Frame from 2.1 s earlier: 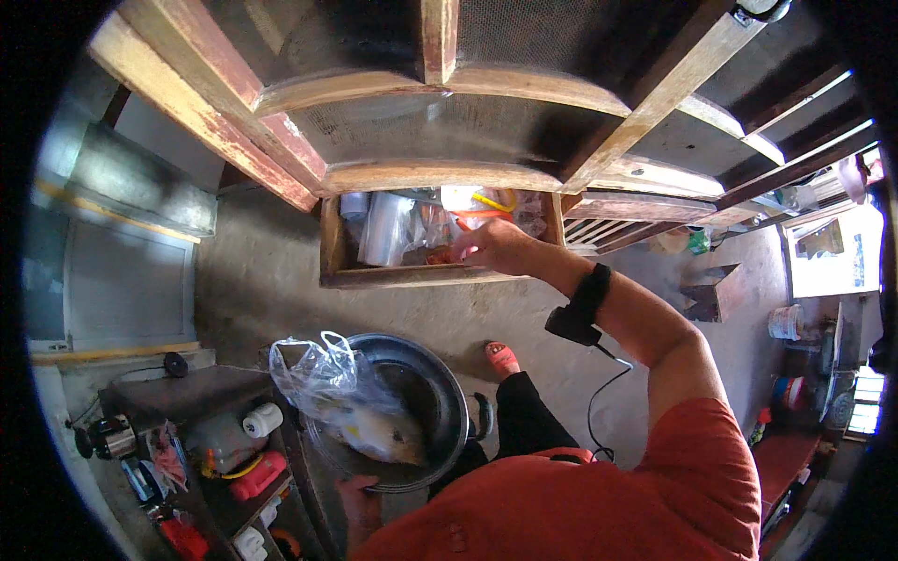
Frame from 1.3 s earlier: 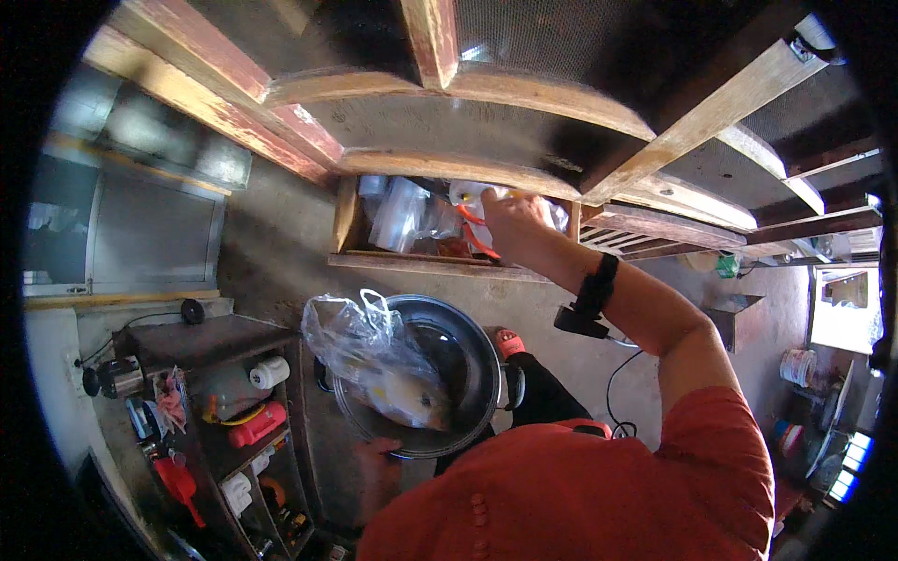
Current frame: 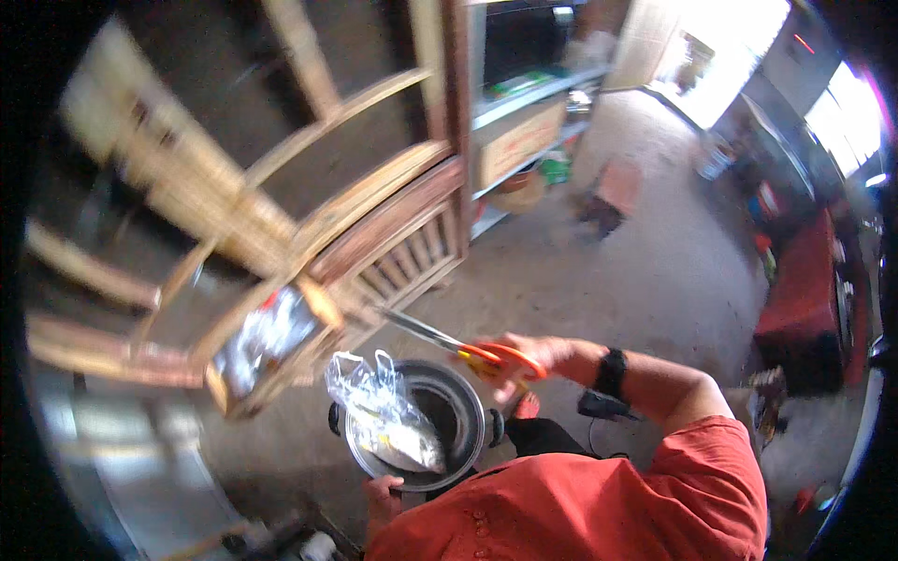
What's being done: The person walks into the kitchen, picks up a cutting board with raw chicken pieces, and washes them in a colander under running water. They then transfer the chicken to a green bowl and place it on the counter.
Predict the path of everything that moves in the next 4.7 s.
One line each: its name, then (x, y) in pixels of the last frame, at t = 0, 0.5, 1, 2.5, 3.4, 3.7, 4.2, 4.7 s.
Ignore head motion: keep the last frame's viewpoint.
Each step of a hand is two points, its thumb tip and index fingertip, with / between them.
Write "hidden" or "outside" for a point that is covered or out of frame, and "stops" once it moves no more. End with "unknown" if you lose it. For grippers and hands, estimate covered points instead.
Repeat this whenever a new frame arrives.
metal pot with black handles: (415, 425) (555, 303) (652, 203) (674, 71) (684, 51) (682, 47) (704, 59) (723, 65)
clear plastic bag: (372, 397) (536, 259) (640, 175) (667, 59) (679, 43) (679, 38) (702, 53) (720, 60)
silver fish with yellow fins: (403, 443) (534, 319) (639, 207) (669, 70) (680, 50) (679, 45) (701, 57) (719, 62)
scissors with orange and yellow handles: (470, 352) (709, 361) (724, 354) hidden (710, 68) (710, 74) (723, 94) hidden
left hand: (397, 480)/(395, 471) (511, 347)/(509, 338) (624, 214)/(621, 211) (664, 66)/(660, 65) (675, 45)/(674, 46) (674, 40)/(672, 40) (696, 51)/(695, 52) (714, 58)/(714, 59)
right hand: (492, 402)/(455, 361) (696, 380)/(692, 369) (714, 366)/(719, 378) (721, 160)/(724, 168) (706, 70)/(706, 76) (707, 76)/(706, 80) (718, 97)/(719, 101) (738, 104)/(740, 107)

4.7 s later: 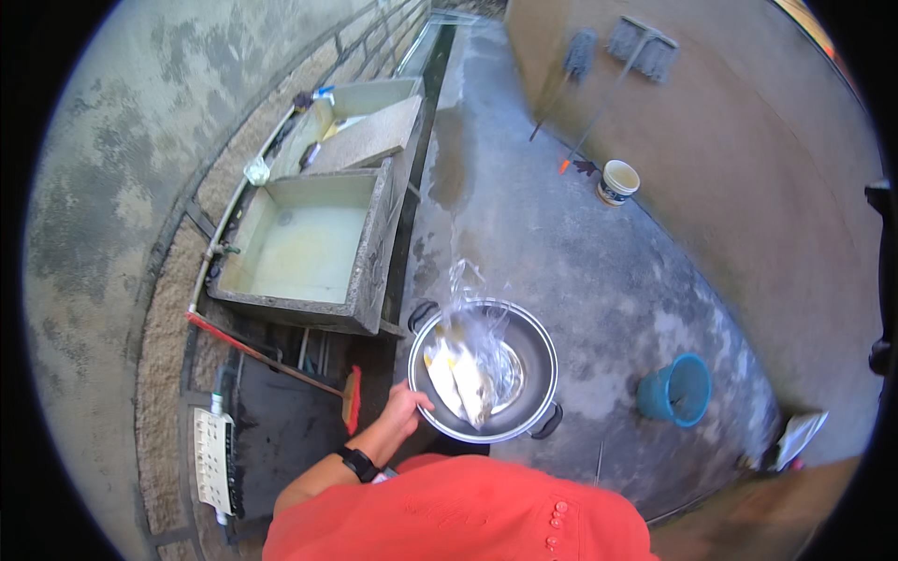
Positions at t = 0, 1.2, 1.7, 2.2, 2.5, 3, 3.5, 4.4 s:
metal pot with black handles: (484, 370) (331, 189) (335, 184) (331, 171) (343, 190) (338, 178) (337, 174) (351, 195)
clear plastic bag: (464, 330) (289, 217) (297, 238) (301, 230) (316, 252) (308, 239) (305, 234) (322, 258)
silver fish with yellow fins: (460, 379) (339, 229) (352, 231) (359, 211) (377, 220) (371, 209) (368, 211) (380, 235)
scissors with orange and yellow handles: hidden (437, 90) (414, 91) (366, 106) stops
scrub brush with blue bristles: (310, 154) (310, 154) (310, 154) (307, 155) (305, 160) (267, 150) stops
flat stone slab: (368, 137) (368, 137) (368, 137) (368, 137) (368, 137) (368, 137) (368, 137) (352, 148)
left hand: (427, 402)/(429, 373) (352, 254)/(345, 255) (377, 240)/(373, 245) (381, 196)/(366, 220) (398, 202)/(387, 230) (385, 191)/(375, 219) (385, 189)/(376, 221) (415, 239)/(405, 246)
right hand: (584, 498)/(594, 490) (444, 95)/(445, 90) (416, 95)/(419, 94) (321, 154)/(318, 156) (313, 161)/(313, 163) (270, 170)/(273, 176) (341, 109)/(343, 111) (403, 128)/(381, 131)

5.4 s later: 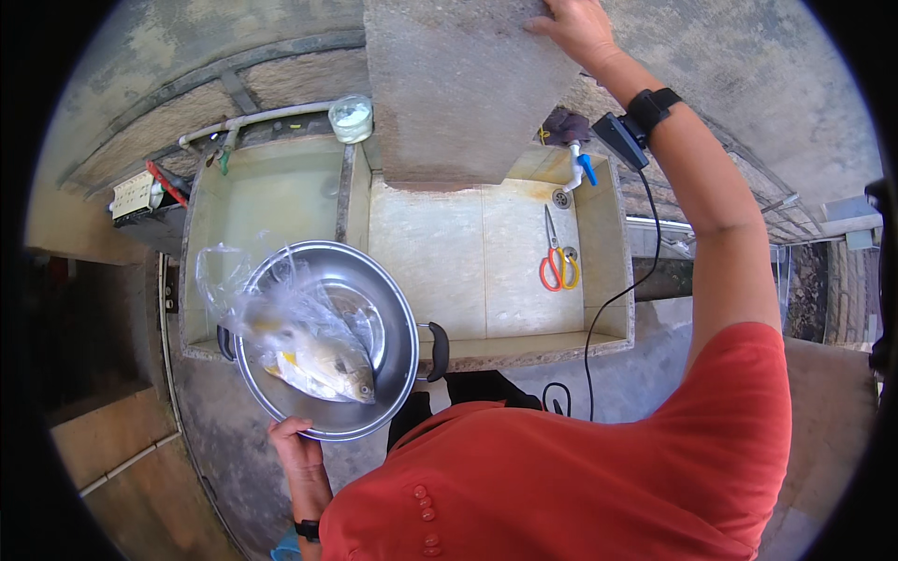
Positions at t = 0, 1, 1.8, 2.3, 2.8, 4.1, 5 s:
metal pot with black handles: (327, 341) (498, 273) (487, 260) stops
clear plastic bag: (269, 306) (464, 236) (457, 234) (454, 238) (488, 231) (506, 270) (511, 238)
silver fish with yellow fins: (323, 365) (485, 278) (477, 265) (478, 265) (518, 252) (612, 255) (612, 255)
scissors with orange and yellow handles: (556, 254) (556, 254) (573, 255) (648, 284) (632, 316) (619, 306) (628, 316)
left hand: (302, 422)/(292, 394) (430, 309)/(422, 285) (424, 293)/(409, 279) (436, 275)/(436, 273) (477, 263)/(476, 266) (476, 223)/(467, 227) (504, 214)/(503, 217)
right hand: (530, 28)/(536, 3) (559, 294)/(563, 289) (580, 297)/(572, 289) (649, 347)/(639, 338) (629, 380)/(620, 370) (611, 343)/(605, 346) (624, 354)/(614, 355)

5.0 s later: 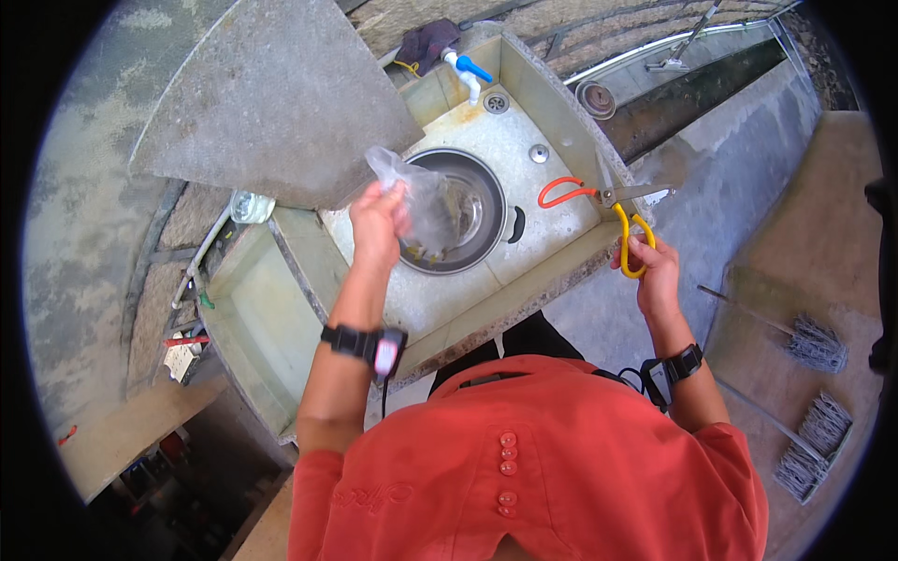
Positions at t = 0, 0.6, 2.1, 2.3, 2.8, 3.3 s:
clear plastic bag: (418, 203) (411, 197) (395, 271) (381, 263) (375, 247) (366, 209)
scissors with orange and yellow handles: (608, 198) (571, 187) (507, 202) stops
left hand: (402, 181)/(405, 183) (377, 199)/(387, 198) (356, 275)/(366, 252) (339, 274)/(348, 246) (346, 256)/(350, 248) (321, 241)/(328, 232)
right hand: (634, 238)/(625, 242) (586, 216)/(596, 215) (436, 247)/(410, 229) (437, 251)/(417, 230) (424, 245)/(428, 236) (439, 185)/(442, 181)

